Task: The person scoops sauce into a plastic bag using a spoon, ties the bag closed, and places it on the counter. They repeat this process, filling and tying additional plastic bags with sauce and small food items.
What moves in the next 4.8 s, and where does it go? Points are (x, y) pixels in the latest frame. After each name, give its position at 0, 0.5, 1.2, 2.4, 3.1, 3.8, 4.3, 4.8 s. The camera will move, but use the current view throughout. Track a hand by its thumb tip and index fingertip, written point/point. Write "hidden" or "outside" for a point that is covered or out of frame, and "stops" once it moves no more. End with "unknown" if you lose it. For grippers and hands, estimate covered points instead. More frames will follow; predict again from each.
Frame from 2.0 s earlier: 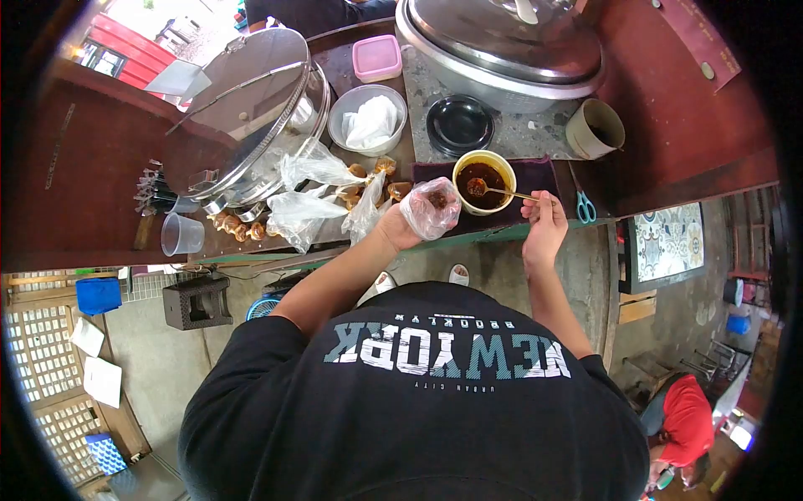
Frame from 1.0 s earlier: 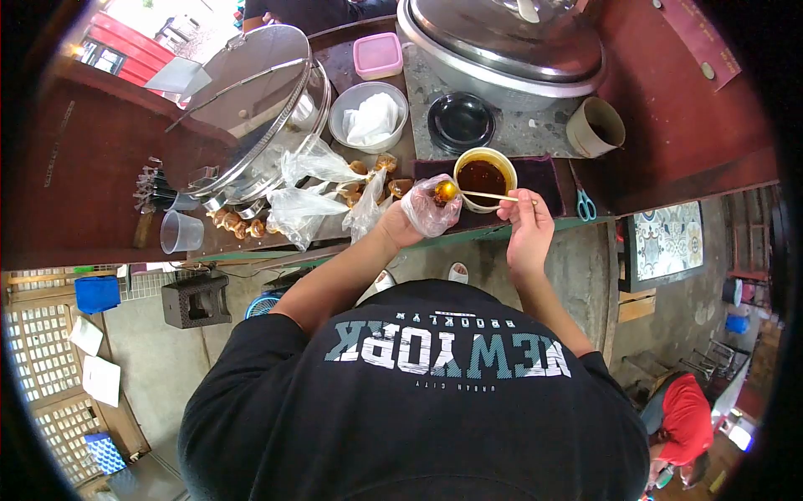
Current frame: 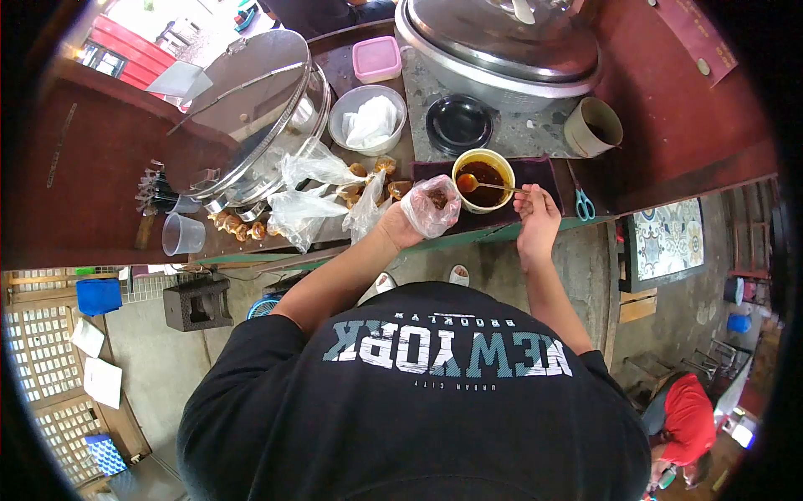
long-handled gold spoon: (492, 187) (481, 186) (483, 181) (493, 184) (467, 193) (487, 187) (492, 187) (472, 193)

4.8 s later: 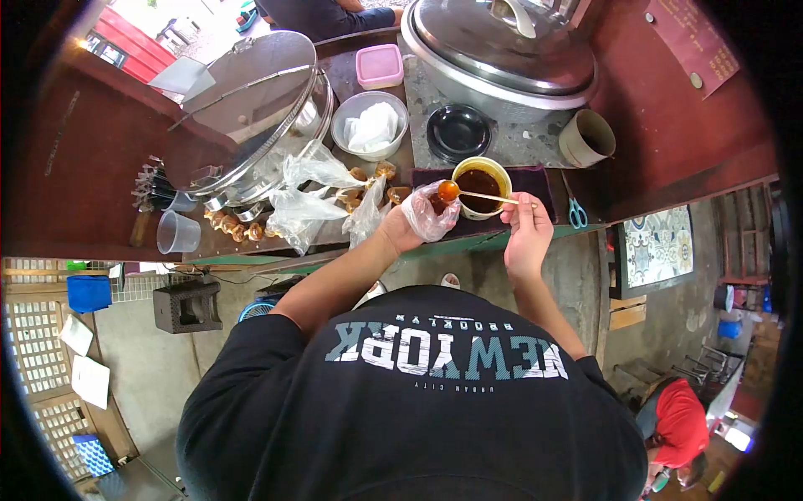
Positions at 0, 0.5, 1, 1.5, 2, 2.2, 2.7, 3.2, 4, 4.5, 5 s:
long-handled gold spoon: (478, 195) (467, 201) (498, 193) (473, 234) stops
small clear plastic bag: (430, 212) (430, 211) (426, 209) (399, 197) (368, 194) (371, 197) (392, 169) (350, 153) (359, 161) (350, 177) (321, 189)
left hand: (424, 188)/(447, 188) (424, 188)/(445, 187) (418, 183)/(444, 191) (379, 178)/(410, 170) (369, 210)/(381, 178) (383, 228)/(363, 155) (391, 183)/(384, 156) (278, 210)/(268, 132) (377, 176)/(352, 142) (351, 178)/(346, 142) (306, 164)/(292, 137)
right hand: (524, 197)/(514, 196) (512, 202)/(501, 201) (528, 187)/(530, 181) (428, 212)/(412, 220) (406, 171)/(394, 175) (396, 167)/(385, 169) (381, 208)/(384, 168) (389, 193)/(401, 216) (351, 232)/(366, 218) (351, 215)/(356, 237) (364, 210)/(378, 234)

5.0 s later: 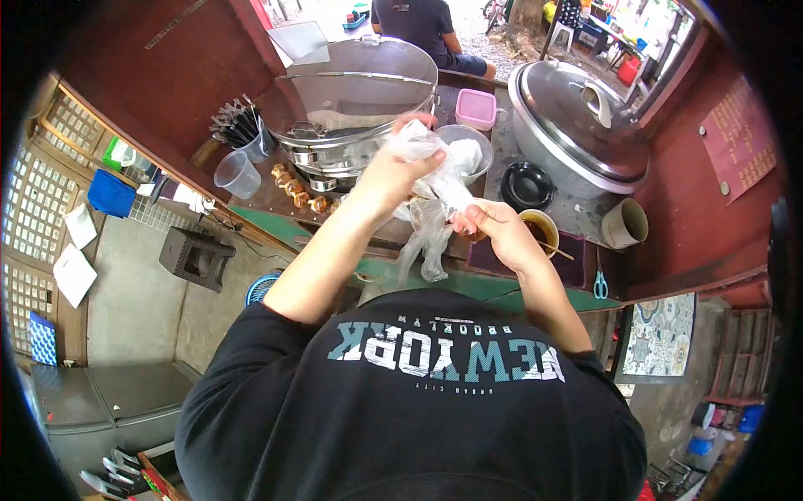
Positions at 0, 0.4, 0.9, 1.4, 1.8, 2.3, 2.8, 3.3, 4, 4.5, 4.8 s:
small clear plastic bag: (442, 175) (469, 226) (472, 198) (462, 193) (471, 176) (457, 201) (467, 213) (443, 229) (458, 227) (464, 222) (477, 223)
left hand: (443, 150)/(437, 126) (455, 229)/(475, 201) (450, 172)/(473, 166) (458, 169)/(474, 177) (458, 196)/(455, 191) (436, 198)/(431, 195) (468, 237)/(460, 245) (458, 236)/(457, 222) (451, 243)/(446, 230) (450, 231)/(445, 227) (462, 235)/(457, 230)
right hand: (467, 206)/(468, 231) (473, 213)/(469, 232) (470, 188)/(465, 190) (471, 194)/(474, 200) (470, 205)/(471, 208) (483, 219)/(483, 216) (464, 208)/(464, 201) (464, 250)/(451, 240) (466, 231)/(466, 216) (469, 219)/(468, 211) (481, 219)/(479, 211)

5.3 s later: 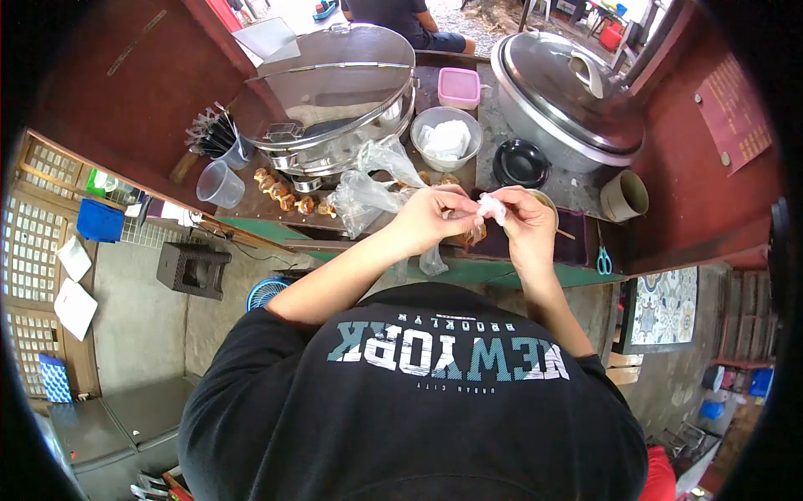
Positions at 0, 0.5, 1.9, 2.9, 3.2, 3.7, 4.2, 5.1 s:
small clear plastic bag: (488, 210) (519, 185) (514, 184) (500, 231) (509, 216) (459, 198) (454, 212) (441, 233)
small clear plastic bag: hidden hidden hidden hidden hidden hidden (446, 138) (452, 169)
left hand: (478, 225)/(481, 216) (480, 231)/(490, 224) (469, 221)/(467, 209) (461, 251)/(458, 249) (467, 258)/(459, 255) (443, 147)/(446, 136) (440, 145)/(434, 140) (442, 189)/(438, 183)
right hand: (490, 208)/(490, 199) (500, 207)/(493, 207) (475, 217)/(470, 208) (465, 245)/(463, 241) (474, 239)/(473, 238) (468, 196)/(465, 184) (466, 212)/(461, 203) (449, 197)/(455, 180)

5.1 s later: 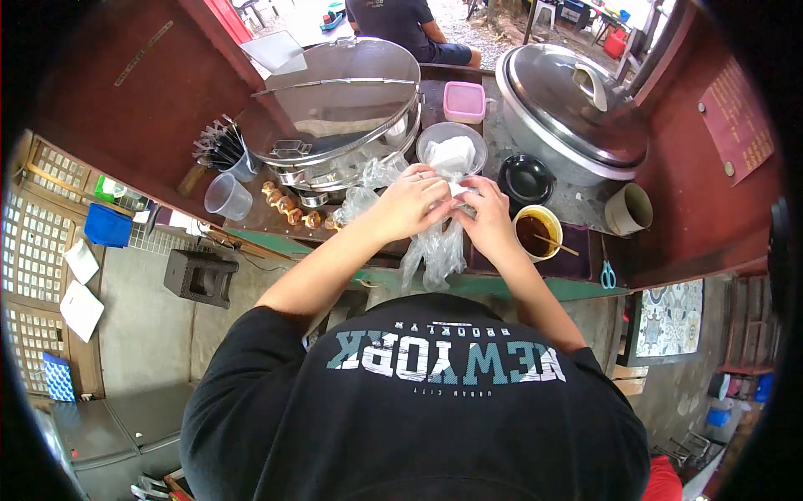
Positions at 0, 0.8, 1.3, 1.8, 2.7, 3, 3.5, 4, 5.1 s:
small clear plastic bag: (455, 188) (446, 212) (445, 218) (449, 216) (462, 211) (463, 211) (456, 230) (468, 234) (464, 226)
left hand: (446, 208)/(442, 202) (412, 209)/(405, 194) (421, 208)/(428, 210) (417, 210)/(419, 190) (420, 196)/(429, 179) (435, 215)/(433, 191) (453, 206)/(468, 194) (468, 224)/(472, 214) (480, 221)/(489, 211)
right hand: (453, 215)/(459, 198) (484, 220)/(483, 195) (461, 226)/(463, 222) (477, 223)/(478, 220) (491, 212)/(496, 193) (486, 219)/(487, 217) (478, 230)/(483, 217) (492, 228)/(500, 218) (480, 238)/(489, 222)

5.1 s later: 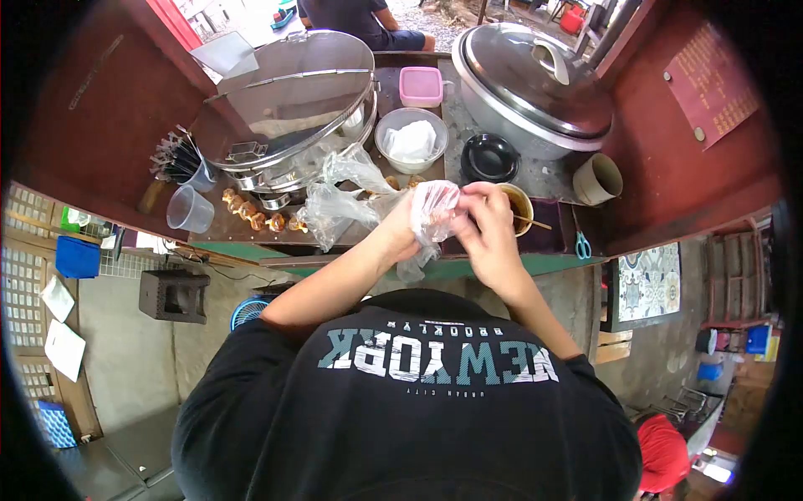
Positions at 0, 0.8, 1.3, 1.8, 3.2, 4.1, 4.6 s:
long-handled gold spoon: (527, 222) (527, 222) (527, 222) (534, 204) (534, 204) (526, 215) (526, 219)
small clear plastic bag: (433, 212) (445, 221) (445, 213) (456, 219) stops
left hand: (448, 204)/(457, 194) (459, 224)/(473, 207) (436, 201)/(460, 193) (449, 211)/(469, 202) (456, 218)/(473, 209) (454, 211)/(473, 205) (456, 209)/(472, 201)
right hand: (450, 223)/(458, 204) (462, 237)/(456, 231) (553, 229)/(567, 225) (541, 212)/(541, 210) (545, 201)/(546, 202) (539, 223)/(540, 220) (553, 222)/(545, 222)

